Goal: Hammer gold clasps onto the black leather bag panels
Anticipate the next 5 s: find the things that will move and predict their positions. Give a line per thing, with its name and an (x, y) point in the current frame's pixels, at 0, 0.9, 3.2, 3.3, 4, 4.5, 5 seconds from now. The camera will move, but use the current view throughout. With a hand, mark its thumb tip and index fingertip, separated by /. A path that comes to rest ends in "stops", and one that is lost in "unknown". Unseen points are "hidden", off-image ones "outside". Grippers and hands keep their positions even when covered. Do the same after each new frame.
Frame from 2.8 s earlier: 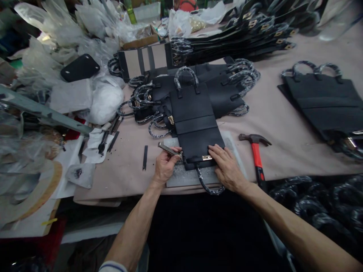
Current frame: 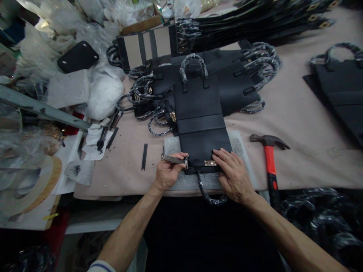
red-handled claw hammer: (270, 161) (270, 161) hidden (254, 155) (275, 158) (276, 161) (276, 161)
silver two-pronged punch: (175, 160) (179, 157) (191, 157) (191, 159) (190, 155) (190, 156) (172, 154)
left hand: (185, 164)/(183, 159) (188, 161)/(187, 158) (192, 166)/(195, 164) (191, 165)/(195, 164) (193, 164)/(196, 162) (193, 163)/(194, 157) (186, 159)/(184, 154)

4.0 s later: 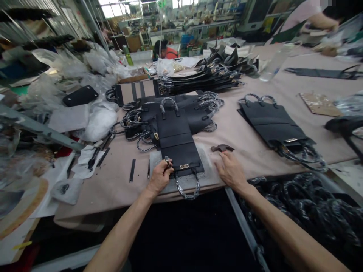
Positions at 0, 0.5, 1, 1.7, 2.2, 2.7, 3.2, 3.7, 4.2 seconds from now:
silver two-pronged punch: (168, 162) (169, 163) (156, 162) (173, 161) (183, 159) (182, 158) (183, 157) (186, 159) (187, 159)
left hand: (171, 168)/(173, 166) (171, 168)/(172, 163) (165, 165)/(165, 162) (179, 165)/(180, 162) (191, 164)/(189, 161) (190, 162)/(188, 160) (191, 163)/(190, 160) (193, 164)/(193, 162) (194, 165)/(194, 162)
right hand: (215, 163)/(215, 156) (194, 170)/(192, 158) (193, 170)/(191, 159) (192, 177)/(192, 161) (200, 174)/(199, 164) (201, 174)/(200, 164) (202, 173)/(201, 170) stops

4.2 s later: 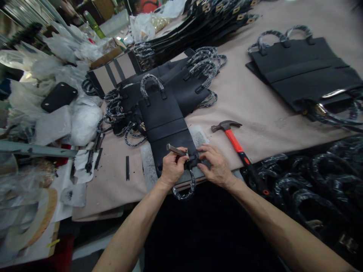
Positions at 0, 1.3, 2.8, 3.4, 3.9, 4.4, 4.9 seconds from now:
black leather bag panel with handles: (167, 128) (162, 132) (162, 132) (163, 130) (162, 138) (187, 122) (173, 129)
silver two-pronged punch: (178, 151) (190, 153) (188, 151) (142, 148) (131, 161) (122, 171) (125, 172)
left hand: (186, 156)/(186, 152) (191, 158)/(193, 155) (190, 158)/(192, 154) (146, 147)/(149, 147) unknown
right hand: (200, 164)/(199, 161) (236, 161)/(238, 159) (225, 151)/(225, 144) (195, 158)/(190, 150) (177, 126)/(180, 123) (202, 109)/(201, 111) (187, 121)/(189, 118)

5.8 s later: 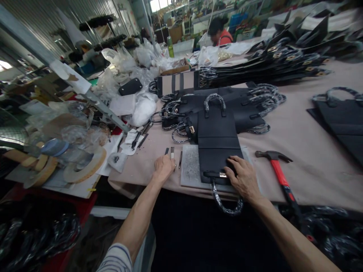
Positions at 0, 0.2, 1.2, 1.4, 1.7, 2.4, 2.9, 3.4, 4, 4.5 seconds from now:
dark flat metal punch: (166, 153) (166, 153) (166, 153) (166, 153) (166, 153) (166, 153) (166, 153) (166, 155) (167, 163) (205, 159)
left hand: (172, 160)/(170, 161) (166, 155)/(166, 157) (210, 174)/(217, 177) (205, 175)/(214, 181) (203, 178)/(214, 183) (211, 189)/(219, 178) (180, 161)/(182, 158) (167, 162)/(164, 160) (169, 166)/(169, 161) (217, 166)/(211, 160)
right hand: (226, 167)/(227, 160) (227, 170)/(228, 163) (238, 177)/(233, 181) (241, 187)/(242, 190) (239, 190)/(240, 191) (234, 181)/(232, 165) (234, 181)/(233, 168) stops

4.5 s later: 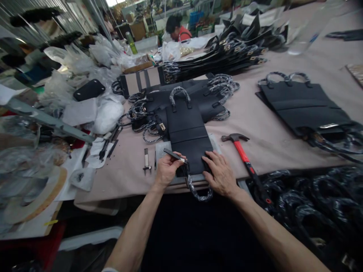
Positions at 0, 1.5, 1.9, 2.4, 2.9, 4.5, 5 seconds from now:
dark flat metal punch: (174, 156) (186, 160) (188, 157) (191, 159) (192, 160) (196, 161) (183, 157)
left hand: (185, 160)/(180, 155) (191, 163)/(194, 160) (193, 162)/(195, 160) (193, 164)/(196, 160) (193, 164)/(196, 161) (200, 168)/(199, 162) (190, 160)/(190, 158)
right hand: (205, 171)/(202, 158) (206, 171)/(203, 157) (208, 171)/(205, 156) (245, 163)/(249, 158) (239, 154)/(243, 159) (204, 170)/(202, 160) (207, 172)/(203, 160)

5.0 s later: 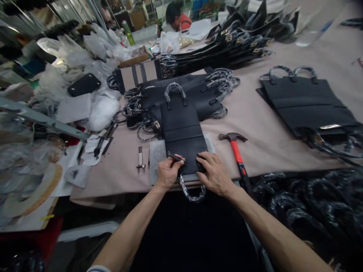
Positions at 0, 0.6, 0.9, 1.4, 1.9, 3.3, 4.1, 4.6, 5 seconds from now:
red-handled claw hammer: (237, 153) (237, 153) (237, 153) (237, 153) (236, 153) (241, 147) (241, 155) stops
dark flat metal punch: (176, 157) (182, 159) (182, 158) (190, 158) (189, 156) (190, 157) (166, 148) (121, 160) (131, 159)
left hand: (182, 161)/(182, 158) (188, 163)/(189, 160) (188, 162)/(189, 160) (191, 163)/(194, 160) (191, 162)/(193, 159) (191, 164)/(193, 161) (174, 149)/(174, 149) (127, 160)/(127, 161) (130, 163)/(130, 161)
right hand: (199, 172)/(196, 160) (199, 172)/(196, 159) (199, 172)/(196, 159) (199, 172)/(197, 159) (233, 166)/(239, 163) (242, 161)/(249, 168) (199, 170)/(196, 156) (205, 139)/(208, 132) (196, 138)/(201, 131)

